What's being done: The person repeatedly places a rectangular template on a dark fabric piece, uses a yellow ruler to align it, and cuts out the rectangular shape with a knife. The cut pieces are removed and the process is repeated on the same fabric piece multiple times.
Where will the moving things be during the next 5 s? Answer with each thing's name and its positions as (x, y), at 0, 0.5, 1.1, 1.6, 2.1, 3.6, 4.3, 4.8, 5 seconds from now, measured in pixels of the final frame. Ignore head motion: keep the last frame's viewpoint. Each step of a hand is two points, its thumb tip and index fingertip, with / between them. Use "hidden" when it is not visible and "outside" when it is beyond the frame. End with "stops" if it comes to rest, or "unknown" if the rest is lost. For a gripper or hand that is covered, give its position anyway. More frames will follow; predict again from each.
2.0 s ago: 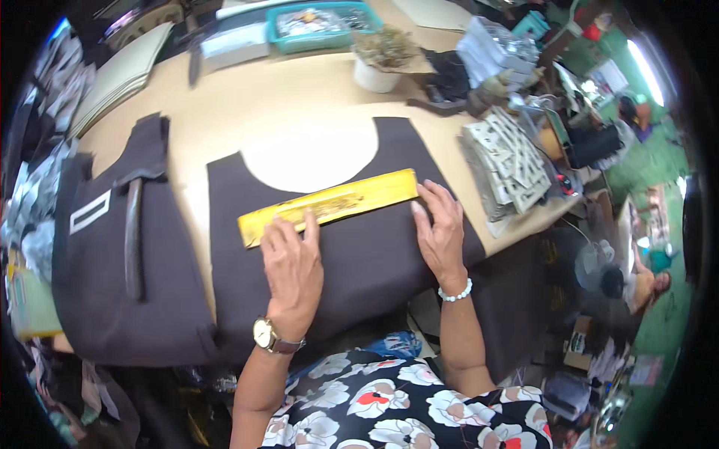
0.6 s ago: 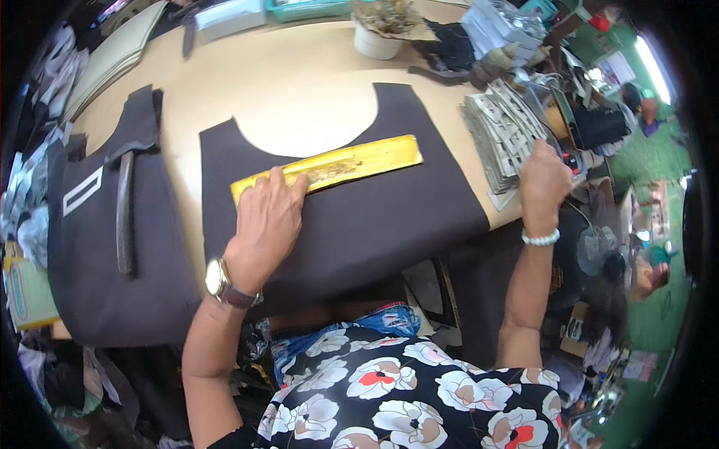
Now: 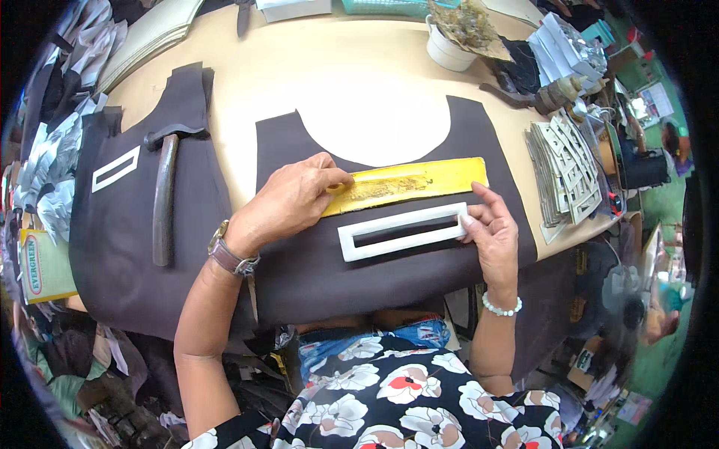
yellow ruler: (395, 184) (394, 184) (401, 183) (404, 183) (405, 183) (400, 177) (400, 177) (365, 109) (361, 80)
white rectangular slotted template: (404, 231) (407, 228) (400, 227) (396, 227) (394, 221) (399, 206) (395, 212) (401, 225) (401, 225)
left hand: (327, 193)/(343, 183) (335, 228)/(346, 183) (334, 227)/(342, 188) (331, 231)/(343, 186) (334, 232)/(350, 212) (321, 242)/(353, 225) (330, 264)/(336, 236) (308, 251)/(274, 219) (304, 250)/(277, 219)
right hand: (464, 215)/(471, 185) (462, 214)/(471, 186) (462, 217)/(476, 192) (457, 213)/(477, 189) (452, 222)/(450, 209) (428, 226)/(427, 190) (462, 233)/(467, 202) (387, 121)/(381, 97) (389, 105)/(400, 80)

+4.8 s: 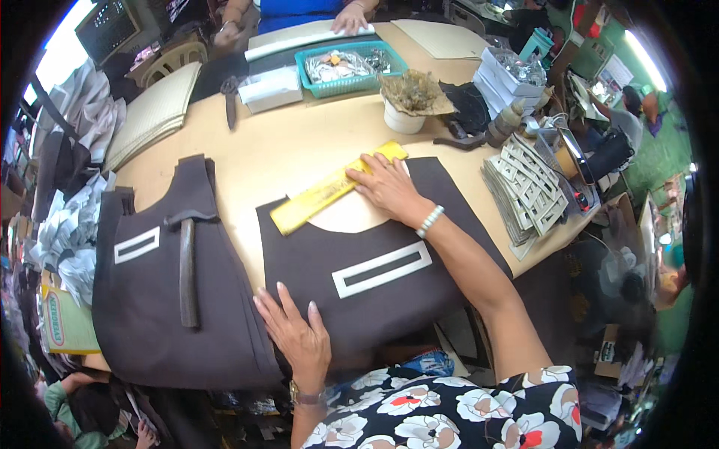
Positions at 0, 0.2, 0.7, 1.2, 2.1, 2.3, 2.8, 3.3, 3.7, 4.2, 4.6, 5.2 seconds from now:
yellow ruler: (338, 186) (330, 163) stops
white rectangular slotted template: (382, 269) (382, 269) (382, 269) (382, 269) (382, 269) (382, 269) (382, 269) (153, 240) (148, 237) (159, 240) (158, 234) (156, 239)
dark fabric panel: (384, 286) (384, 286) (389, 303) (187, 442) outside (171, 415) (188, 295) (185, 292) (184, 296) (196, 296) (188, 295) (186, 296)
left hand: (310, 307)/(279, 284) (307, 307)/(282, 285) (314, 328)/(302, 307) unknown
right hand: (359, 190)/(351, 171) (358, 177)/(364, 152) (477, 243)/(478, 245) (252, 339)/(188, 307) unknown

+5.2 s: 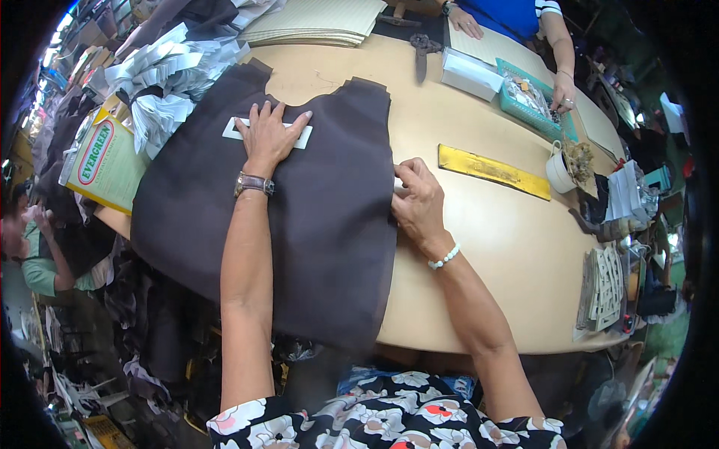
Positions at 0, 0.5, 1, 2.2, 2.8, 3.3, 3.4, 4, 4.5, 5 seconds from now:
white rectangular slotted template: (267, 132) (261, 129) (254, 133) (269, 132) (254, 127) (257, 126) (253, 126) (248, 125) (242, 124) (238, 121)
dark fabric panel: (283, 208) (280, 203) (272, 204) (297, 215) stops
hammer: hidden hidden (423, 124) (323, 207) stops
left hand: (308, 118)/(279, 105) (320, 119)/(283, 101) (318, 120)/(281, 104) (261, 108)/(263, 95) (262, 109)/(255, 94) (269, 104)/(258, 93) (266, 103)/(255, 92) (265, 104)/(256, 93) (261, 105)/(255, 93) (258, 103)/(252, 91)
right hand: (387, 185)/(388, 170) (325, 219)/(310, 201) (412, 138)/(404, 127) (488, 350)/(516, 333) (515, 352)/(521, 346) (532, 367)/(537, 359) (531, 365)/(536, 361) (537, 368)/(550, 360) stops

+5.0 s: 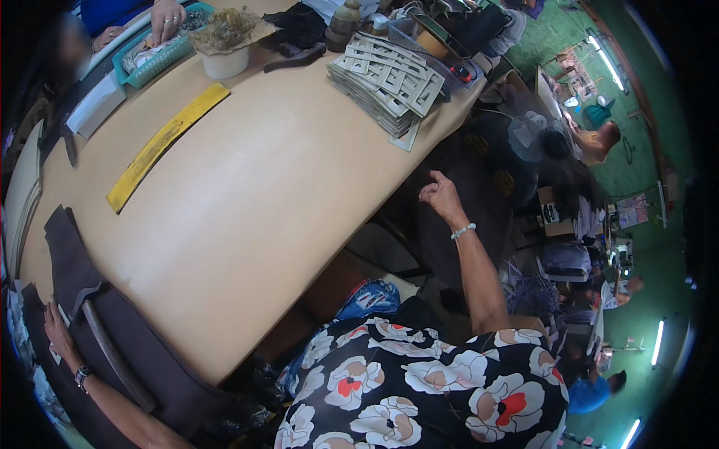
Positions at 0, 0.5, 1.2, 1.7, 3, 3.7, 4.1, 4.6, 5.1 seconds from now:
dark fabric panel: (461, 213) (463, 214) (521, 177) (499, 176) (541, 133) (505, 147) (512, 141) (507, 144) (479, 178)
left hand: (53, 307)/(46, 302) (52, 307)/(47, 302) (419, 205)/(414, 211) (395, 190)/(390, 194) (448, 194)/(431, 147) (398, 220)/(415, 206) (432, 210)/(419, 187) (441, 224)/(437, 198) (386, 250)/(381, 249)
right hand: (421, 197)/(427, 173) (424, 194)/(429, 169) (427, 183)/(423, 164) (428, 203)/(427, 187) (460, 178)/(461, 177) (487, 177)/(483, 171) (473, 188)/(469, 182) (487, 195)/(482, 193) (459, 162)/(462, 151)

